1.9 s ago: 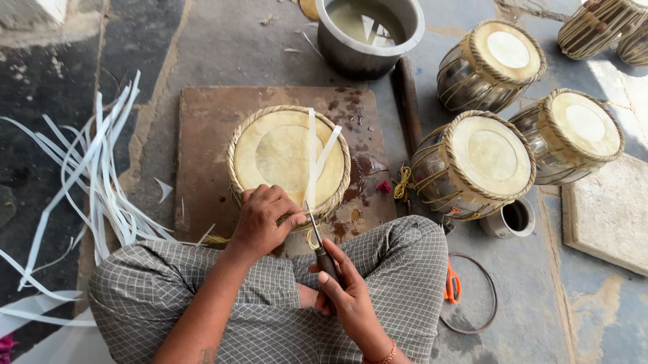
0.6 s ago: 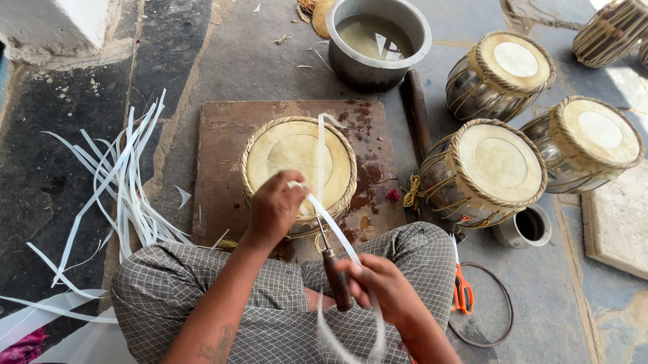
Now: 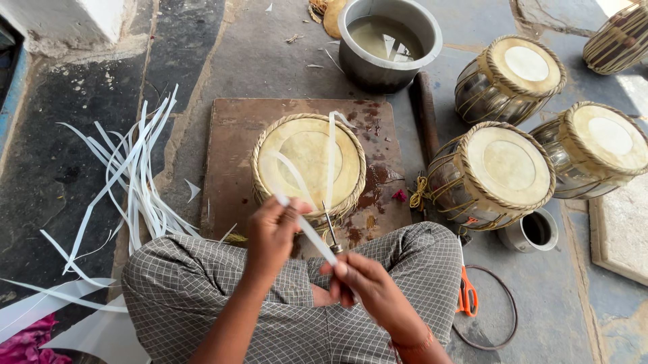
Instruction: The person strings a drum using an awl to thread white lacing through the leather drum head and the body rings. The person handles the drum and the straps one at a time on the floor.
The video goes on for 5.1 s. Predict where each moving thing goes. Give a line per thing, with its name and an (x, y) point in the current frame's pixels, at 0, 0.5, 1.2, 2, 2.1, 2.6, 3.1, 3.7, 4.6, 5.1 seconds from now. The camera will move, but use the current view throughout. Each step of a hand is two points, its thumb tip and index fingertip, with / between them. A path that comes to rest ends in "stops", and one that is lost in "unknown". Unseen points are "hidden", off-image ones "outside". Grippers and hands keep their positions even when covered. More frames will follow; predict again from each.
wooden-handled awl: (335, 248) (335, 248) (335, 248) (335, 248) (335, 248) (356, 256) (362, 363) (362, 363) hidden hidden
white lacing strap: (309, 231) (306, 199) (300, 184) (294, 149) (294, 149) (298, 157) (302, 160) (420, 252) (352, 231) (333, 225)
left hand: (300, 202)/(309, 210) (331, 239)/(337, 237) (334, 247)/(330, 245) (313, 201)/(301, 202) (316, 202)/(304, 202) (320, 218)/(310, 214) (318, 213)/(312, 209) (322, 219)/(312, 206) (320, 234)/(316, 215) (314, 235)/(318, 221)
right hand: (341, 261)/(327, 271) (343, 260)/(332, 264) (337, 253)/(330, 259) (356, 260)/(347, 263) (355, 259)/(346, 262) (350, 286)/(353, 251) (339, 250)/(342, 241) (610, 299)/(596, 297) (374, 230)/(364, 255) (346, 250)/(350, 262)

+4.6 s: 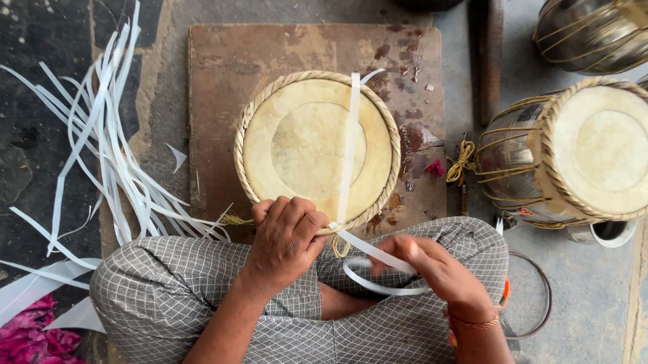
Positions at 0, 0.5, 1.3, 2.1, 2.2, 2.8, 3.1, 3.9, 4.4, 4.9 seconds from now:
metal tabla drum with leather head: (317, 153) (317, 146) (313, 157) (308, 147) (307, 145) (303, 143) (303, 144) (302, 145) (305, 148) (308, 152)
wooden-handled awl: hidden hidden outside (419, 162) (406, 160) (384, 175) (381, 175) (418, 182) (417, 233) (391, 278)
white lacing strap: (373, 252) (349, 244) (353, 179) stops
left hand: (331, 236)/(325, 219) (323, 241)/(328, 230) (314, 234)/(327, 216) (350, 247)/(340, 235) (350, 247)/(342, 238) (349, 246)/(341, 235) (350, 245)/(342, 233) (351, 244)/(342, 232) (350, 244)/(341, 229) (342, 236)/(333, 226)
right hand: (402, 246)/(386, 271) (363, 261)/(367, 275) outside/(391, 360) (539, 136)/(509, 100) (519, 137)/(491, 108) (458, 165)/(482, 148) (437, 156)/(474, 157) (447, 154)/(493, 141) (456, 261)/(426, 231) (390, 300)/(387, 264)

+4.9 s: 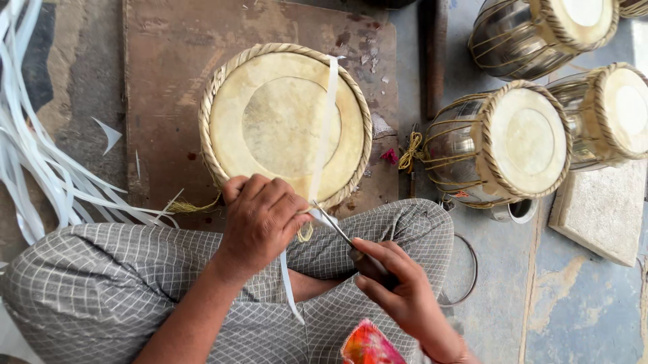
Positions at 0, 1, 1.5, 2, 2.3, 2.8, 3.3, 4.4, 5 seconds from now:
metal tabla drum with leather head: (286, 129) (293, 150) stops
wooden-handled awl: (361, 257) (324, 252) stops
white lacing strap: (319, 167) (319, 167) (319, 167) (319, 167) (319, 167) (367, 71) (364, 179) (231, 204) (254, 186)
left hand: (312, 219)/(304, 208) outside unknown
right hand: (359, 278)/(357, 243) outside outside outside (381, 253)/(369, 244) (395, 110)/(357, 113) (427, 161)/(399, 154) (323, 268)/(317, 266) (332, 252)/(330, 249)

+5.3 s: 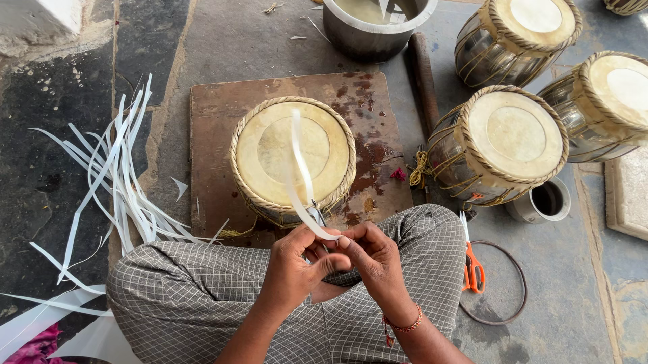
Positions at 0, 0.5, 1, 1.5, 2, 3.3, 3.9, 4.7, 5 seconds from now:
metal tabla drum with leather head: (293, 160) (292, 158) (293, 156) (291, 153) (293, 153) (293, 149) (293, 147) stops
wooden-handled awl: (322, 224) (329, 241) (327, 243) (374, 296) (378, 341) stops
white lacing strap: (297, 192) (278, 150) (284, 149) (311, 144) (307, 173) (366, 204) (335, 209) (326, 208) (333, 214)
left hand: (342, 257)/(336, 239) (303, 201)/(292, 201) (312, 202)/(302, 204) (317, 205)/(308, 202) (313, 202)/(305, 199) (316, 229)/(308, 209) (316, 234)/(316, 219) (313, 233)/(314, 214) (315, 232)/(315, 213)
right hand: (343, 243)/(342, 243) (329, 262)/(331, 230) (329, 264)/(331, 235) (376, 321)/(369, 291) (329, 224)/(335, 221) (442, 241)/(436, 259) (334, 238)/(337, 249) (326, 253)/(338, 247) (330, 254)/(337, 264)

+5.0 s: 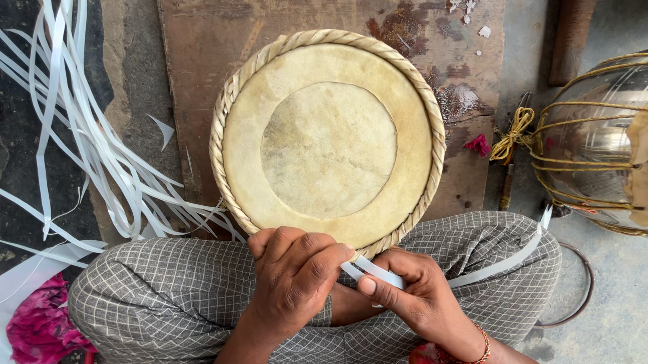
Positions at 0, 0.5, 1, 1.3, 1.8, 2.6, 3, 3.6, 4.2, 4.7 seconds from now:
metal tabla drum with leather head: (327, 145) (328, 144) (329, 141) (329, 139) (329, 149) (329, 167) (332, 166) (330, 164) (329, 161) (345, 174)
wooden-handled awl: outside outside outside outside outside (449, 345) (482, 322) (403, 301) (398, 306) outside
white lacing strap: (380, 274) (366, 269) (370, 274) (403, 313) (310, 145) (318, 56) stops
left hand: (346, 259)/(349, 249) (347, 261)/(352, 248) (350, 264)/(353, 251) (349, 249)/(359, 243) (365, 232)/(349, 226) (348, 102)/(342, 96) (358, 147)/(353, 115) (380, 168)/(354, 118) (379, 169)/(355, 117) (396, 176)/(382, 150)
right hand: (362, 285)/(368, 290) (372, 272)/(367, 288) (376, 279)/(369, 294) (419, 322)/(403, 319) outside (412, 321)/(403, 314) (488, 303)/(475, 257) (402, 265)/(422, 211) (395, 267)/(415, 218) (431, 269)/(475, 216)

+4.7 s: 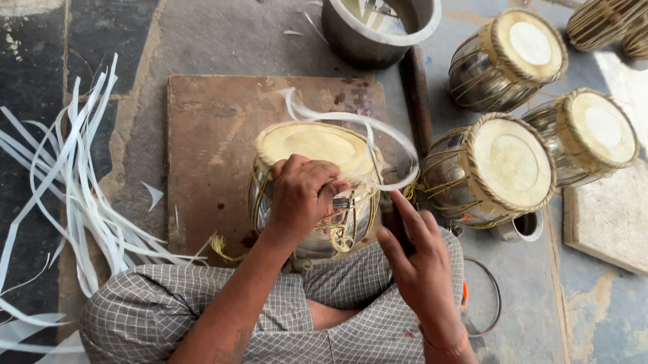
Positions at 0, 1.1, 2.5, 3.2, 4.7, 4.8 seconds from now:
metal tabla drum with leather head: (316, 190) (300, 166) (317, 176) (313, 174) (317, 184) (316, 185)
wooden-handled awl: (395, 220) (347, 187) (337, 64) (329, 100) (398, 179) (400, 170)
left hand: (348, 186)/(337, 173) (295, 154)/(285, 139) (353, 208)/(340, 193) (364, 206)/(354, 191) (356, 203)/(340, 187) (355, 203)/(340, 186)
right hand: (380, 232)/(395, 193) (337, 224)/(344, 188) (366, 63)/(374, 42) (304, 91)/(305, 77) (446, 239)/(454, 221) (437, 230)/(434, 206)

